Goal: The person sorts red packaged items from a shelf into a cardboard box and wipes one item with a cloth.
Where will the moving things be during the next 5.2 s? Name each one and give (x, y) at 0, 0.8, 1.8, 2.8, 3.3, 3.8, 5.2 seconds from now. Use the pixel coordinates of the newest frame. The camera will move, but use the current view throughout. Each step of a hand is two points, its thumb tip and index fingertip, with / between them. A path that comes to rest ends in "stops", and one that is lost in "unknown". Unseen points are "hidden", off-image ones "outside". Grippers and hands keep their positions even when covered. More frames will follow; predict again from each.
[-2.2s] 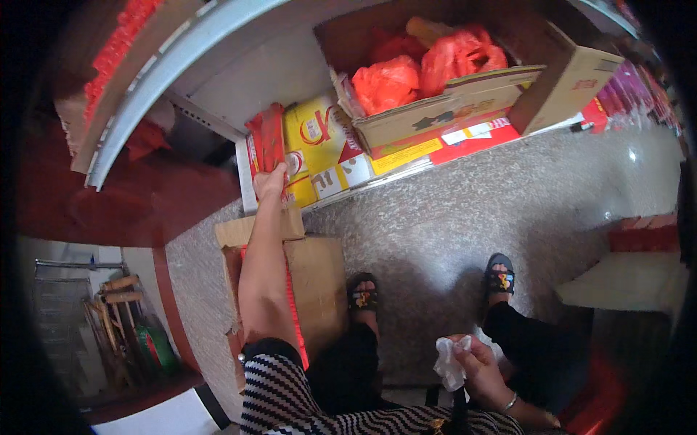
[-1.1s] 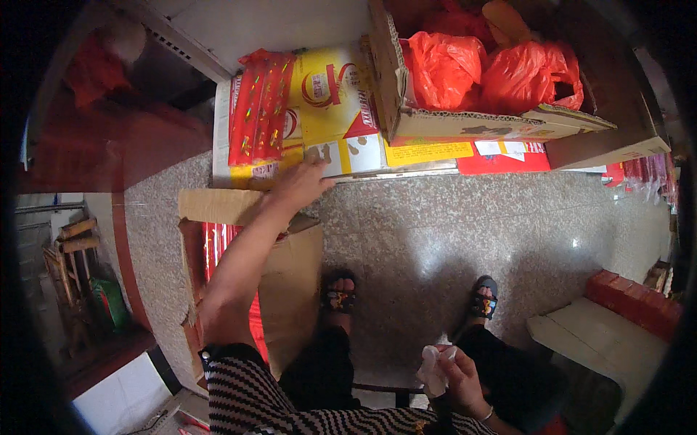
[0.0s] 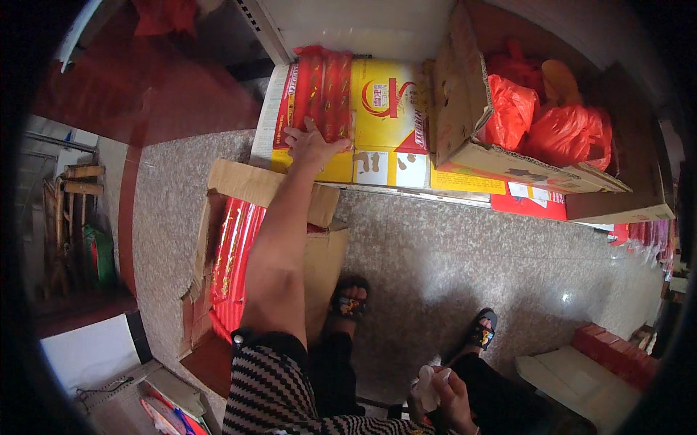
white wiping cloth: (428, 387) (425, 400) (441, 413) (440, 413) (433, 393) (493, 429) hidden
red and gold candle pack: hidden hidden (234, 246) (230, 240) (227, 256) (204, 429) outside
left hand: (347, 145)/(302, 119) (237, 145)/(234, 139) (255, 274)/(236, 267) (251, 267)/(238, 259) (211, 269)/(206, 265) (170, 404)/(172, 391) outside/(449, 434)
right hand: (442, 382)/(431, 372) (440, 389)/(428, 385) (448, 410)/(442, 402) (441, 411)/(434, 401) (431, 394)/(428, 379) (497, 430)/(518, 411) (612, 406)/(608, 391)

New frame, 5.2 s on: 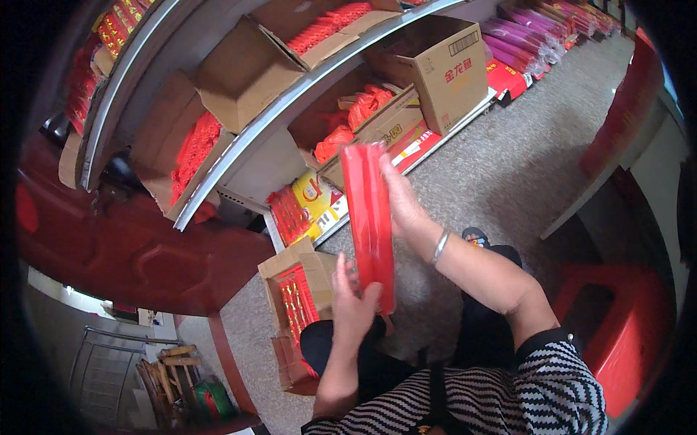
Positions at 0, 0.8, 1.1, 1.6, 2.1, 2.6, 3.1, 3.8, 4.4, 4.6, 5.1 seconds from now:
white wiping cloth: hidden (333, 329) (350, 272) (372, 291) (377, 252) (372, 252) (379, 268) (404, 282) (384, 282) (371, 288) (408, 291)
red and gold candle pack: (369, 226) (296, 241) (292, 250) (286, 227) (284, 211) (279, 213) (273, 220) stops
red and gold candle pack: hidden hidden hidden hidden hidden hidden (310, 305) (311, 299) (272, 320) (264, 312) (270, 279)
left hand: (377, 282)/(346, 256) (285, 261)/(308, 235) (287, 253)/(299, 236) (288, 233)/(291, 233) (285, 211)/(280, 210) (280, 230)/(274, 224) (295, 335)/(296, 332) (328, 314)/(323, 318) (284, 345)/(284, 338) (275, 339)/(275, 330) (265, 304)/(279, 285)
right hand: (387, 155)/(358, 164) (354, 325)/(332, 323) (366, 276)/(344, 273) (389, 289)/(367, 288) (389, 251)/(371, 248) (383, 244)/(372, 245) (385, 262)/(372, 266) (411, 276)/(394, 279) (390, 277)/(374, 278) (376, 283)/(356, 275) (415, 288)/(398, 283)

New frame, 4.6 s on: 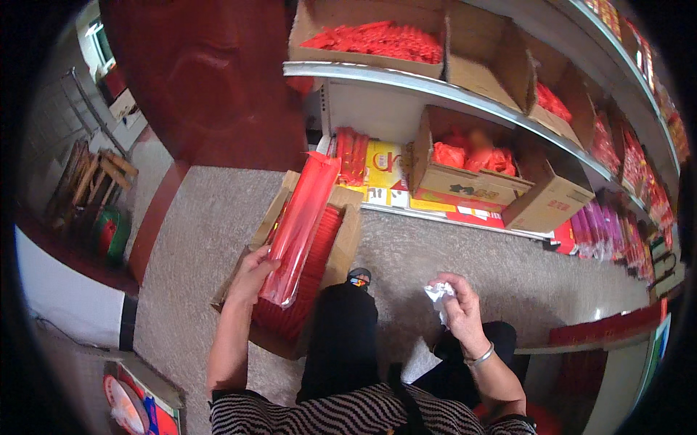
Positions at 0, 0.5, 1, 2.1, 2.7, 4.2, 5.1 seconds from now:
white wiping cloth: (440, 298) (458, 320) (458, 326) (458, 300) (447, 317) (465, 248) (561, 260)
red and gold candle pack: (300, 228) (339, 206) (352, 161) (343, 154) stops
red and gold candle pack: hidden hidden hidden (282, 224) (271, 240) (399, 207) (512, 249)
left hand: (277, 261)/(281, 250) (317, 225)/(335, 217) (352, 181)/(347, 166) (270, 231)/(269, 226) (260, 271)/(255, 272) (384, 270)/(387, 228) (514, 260)/(514, 250)
right hand: (447, 297)/(439, 279) (465, 322)/(457, 309) (463, 325)/(455, 313) (466, 297)/(458, 292) (452, 311)/(444, 303) (478, 240)/(473, 224) (560, 263)/(565, 247)

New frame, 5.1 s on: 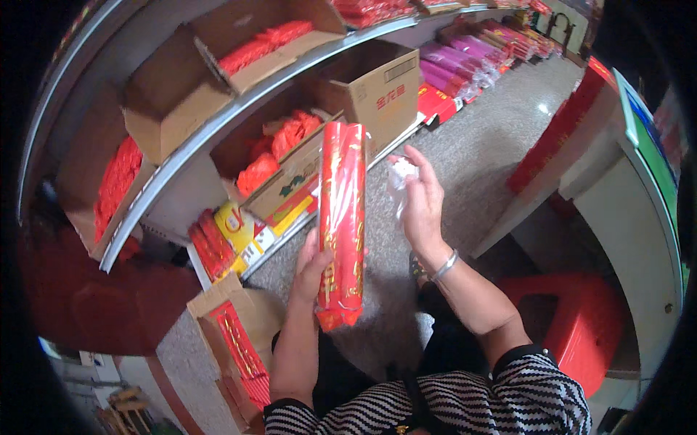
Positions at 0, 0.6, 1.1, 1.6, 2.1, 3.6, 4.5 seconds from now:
white wiping cloth: (401, 179) (339, 183) (429, 215) (370, 310) (356, 335) (333, 330) (278, 255)
red and gold candle pack: (341, 223) (339, 275) (355, 279) (253, 257) (251, 264) (251, 268) (237, 238)
left hand: (334, 249)/(342, 223) (311, 270)/(336, 265) (302, 267)/(338, 270) (200, 274)/(230, 244) (219, 281)/(229, 250) (216, 284)/(250, 244) (289, 316)/(259, 286)
right hand: (402, 185)/(392, 161) (356, 191)/(345, 169) (420, 160)/(395, 157) (342, 306)/(332, 273) (330, 330)/(313, 303) (322, 350)/(309, 327) (259, 244)/(263, 247)

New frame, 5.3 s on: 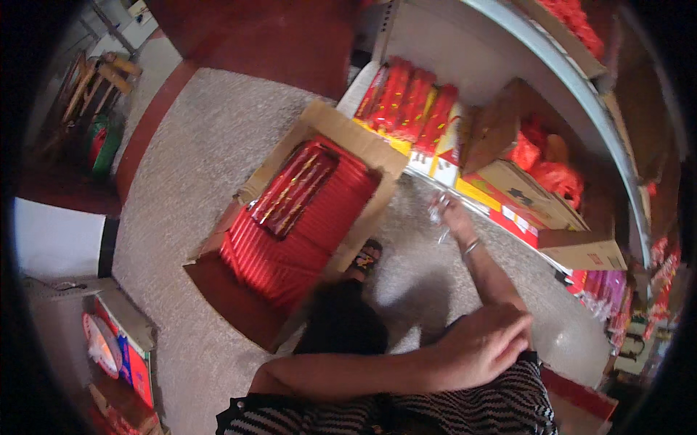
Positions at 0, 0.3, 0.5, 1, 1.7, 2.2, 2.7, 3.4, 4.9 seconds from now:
white wiping cloth: (439, 214) (465, 282) (481, 335) (524, 348) (520, 342) (515, 356) (510, 357) (571, 362) hidden
red and gold candle pack: (283, 183) (283, 183) (283, 183) (286, 184) (294, 178) (261, 208) (348, 270) (566, 320) (552, 366)
left hand: (521, 345)/(530, 316) (524, 323)/(526, 303) (517, 297)/(516, 280) (295, 201)/(293, 198) (282, 208)/(265, 191) (241, 236)/(248, 242) (290, 409)/(387, 353) (524, 352)/(529, 328) (526, 387)/(525, 363)
right hand: (435, 201)/(433, 196) (456, 295)/(454, 287) (477, 326)/(474, 320) (536, 332)/(532, 328) (524, 330)/(519, 330) (525, 341)/(520, 336) (510, 352)/(507, 344) (577, 360)/(582, 332) (592, 357)/(596, 346)

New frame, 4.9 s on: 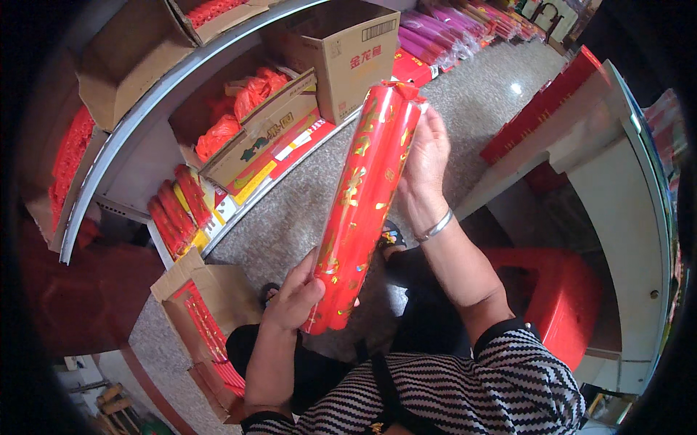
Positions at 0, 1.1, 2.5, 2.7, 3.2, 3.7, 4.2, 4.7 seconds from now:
white wiping cloth: hidden (318, 194) (304, 248) (305, 248) (301, 248) (303, 248) (289, 243) (263, 244)
red and gold candle pack: (363, 207) (208, 215) (188, 199) stops
red and gold candle pack: hidden hidden (214, 326) (215, 330) (216, 328) (210, 327) (176, 342) (282, 207)
left hand: (322, 281)/(341, 244) (202, 285)/(209, 267) (228, 346)/(227, 348) (224, 344)/(223, 347) (230, 344)/(222, 351) (221, 341)/(215, 344) (193, 373)/(187, 361) (256, 257)/(268, 234)
right hand: (421, 110)/(410, 100) (313, 168)/(306, 182) (292, 233)/(301, 237) (292, 233)/(303, 237) (287, 232)/(299, 237) (291, 234)/(298, 238) (293, 233)/(275, 216) (292, 247)/(261, 225)

